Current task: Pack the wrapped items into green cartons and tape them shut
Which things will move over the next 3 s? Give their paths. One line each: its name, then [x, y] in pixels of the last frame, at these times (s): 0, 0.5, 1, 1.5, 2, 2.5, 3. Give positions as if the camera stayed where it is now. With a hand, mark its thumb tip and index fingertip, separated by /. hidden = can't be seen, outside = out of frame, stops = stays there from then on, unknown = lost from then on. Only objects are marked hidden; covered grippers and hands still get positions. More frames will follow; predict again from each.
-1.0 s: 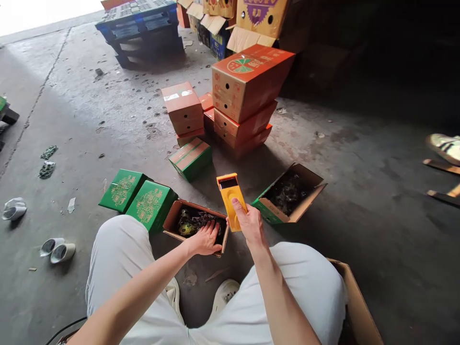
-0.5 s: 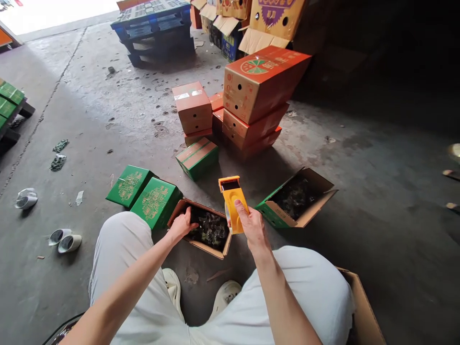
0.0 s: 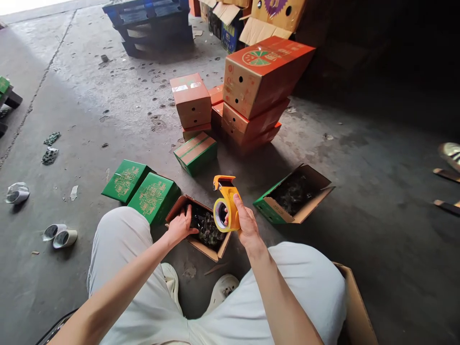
left hand: [195, 226]/[190, 204] [206, 241]/[210, 219] [198, 225]/[200, 215] [189, 226]/[188, 208] [188, 225]/[190, 205] [205, 236]/[204, 216] [228, 247]/[219, 249]

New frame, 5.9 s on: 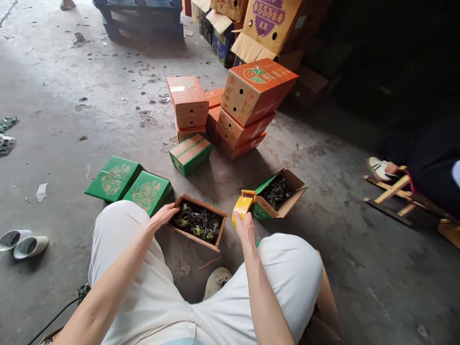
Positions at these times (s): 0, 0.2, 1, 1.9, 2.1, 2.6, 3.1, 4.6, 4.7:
yellow tape dispenser: [243, 206] [228, 203] [156, 189] [159, 188] [159, 187] [158, 190] stops
plastic-wrapped dark grapes: [198, 222] [198, 222] [199, 217] [210, 216] [210, 216] [203, 216] [204, 215] [207, 225] [210, 225]
left hand: [184, 208]/[183, 204] [184, 206]/[183, 207] [155, 184]/[155, 184] [157, 184]/[159, 184] [157, 184]/[159, 184] [156, 184]/[157, 183] [155, 187]/[156, 185] stops

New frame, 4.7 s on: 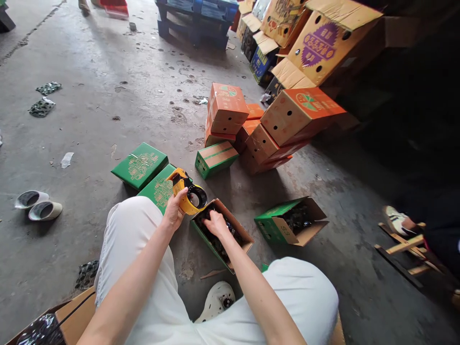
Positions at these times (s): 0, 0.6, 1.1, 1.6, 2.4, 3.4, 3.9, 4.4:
yellow tape dispenser: [188, 193] [191, 193] [193, 194] [192, 194] [235, 218] [288, 244] stops
green carton: [221, 236] [221, 236] [221, 236] [221, 236] [221, 236] [221, 236] [220, 245] [215, 242]
plastic-wrapped dark grapes: [221, 236] [219, 232] [226, 231] [217, 234] hidden [220, 240] [223, 248] [223, 246]
left hand: [188, 188]/[187, 186] [190, 189]/[188, 186] [192, 190]/[190, 187] [192, 191]/[189, 188] [234, 222]/[232, 215] [217, 235]/[224, 227] [218, 237]/[226, 232] [208, 242]/[222, 227]
right hand: [208, 219]/[207, 215] [214, 230]/[215, 220] [204, 227]/[200, 216] [215, 226]/[213, 213] [230, 235]/[235, 227] [291, 246]/[279, 241] unknown

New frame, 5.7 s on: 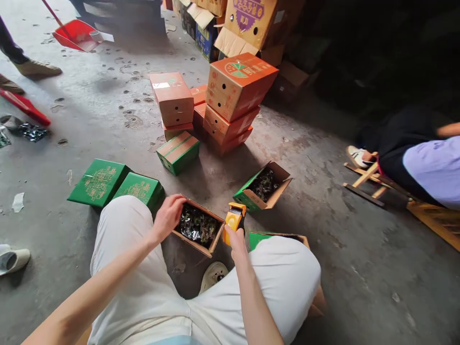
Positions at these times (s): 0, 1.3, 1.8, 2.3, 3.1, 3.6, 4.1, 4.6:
yellow tape dispenser: [234, 222] hidden [228, 221] [227, 219] [228, 216] [228, 214] [228, 217] [227, 227]
green carton: [196, 227] [192, 221] [192, 221] [192, 221] [190, 220] [193, 218] stops
plastic-wrapped dark grapes: [198, 226] [194, 217] [194, 219] [197, 220] [190, 214] stops
left hand: [180, 207]/[187, 199] [202, 228]/[207, 216] [200, 224]/[206, 219] [187, 219]/[184, 211] [171, 206]/[175, 198] [173, 204]/[175, 198] [183, 220]/[179, 211] [184, 219]/[180, 208]

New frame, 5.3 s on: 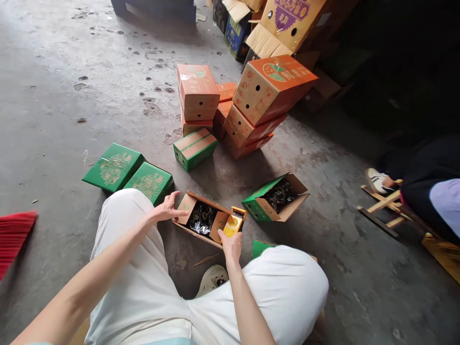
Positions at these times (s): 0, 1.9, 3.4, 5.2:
yellow tape dispenser: hidden [235, 227] [212, 200] [205, 216]
left hand: [187, 214]/[180, 194] [196, 216]/[185, 193] [194, 216]/[191, 196] [205, 229]/[202, 211]

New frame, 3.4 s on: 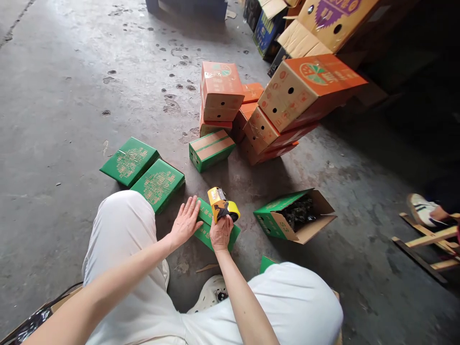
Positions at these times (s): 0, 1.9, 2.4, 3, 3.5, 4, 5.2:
yellow tape dispenser: [222, 207] [213, 225] [213, 227] [209, 224] [212, 231] [212, 229] hidden
left hand: [201, 222]/[201, 201] [211, 238]/[210, 217] [196, 199]/[200, 209] [203, 206]/[201, 210] [180, 196]/[183, 198] [189, 204]/[189, 204] [213, 236]/[217, 214]
right hand: [216, 218]/[216, 215] [214, 224]/[219, 229] [212, 227]/[219, 231] [209, 225]/[215, 228] [212, 226]/[222, 236] [210, 222]/[218, 233] unknown

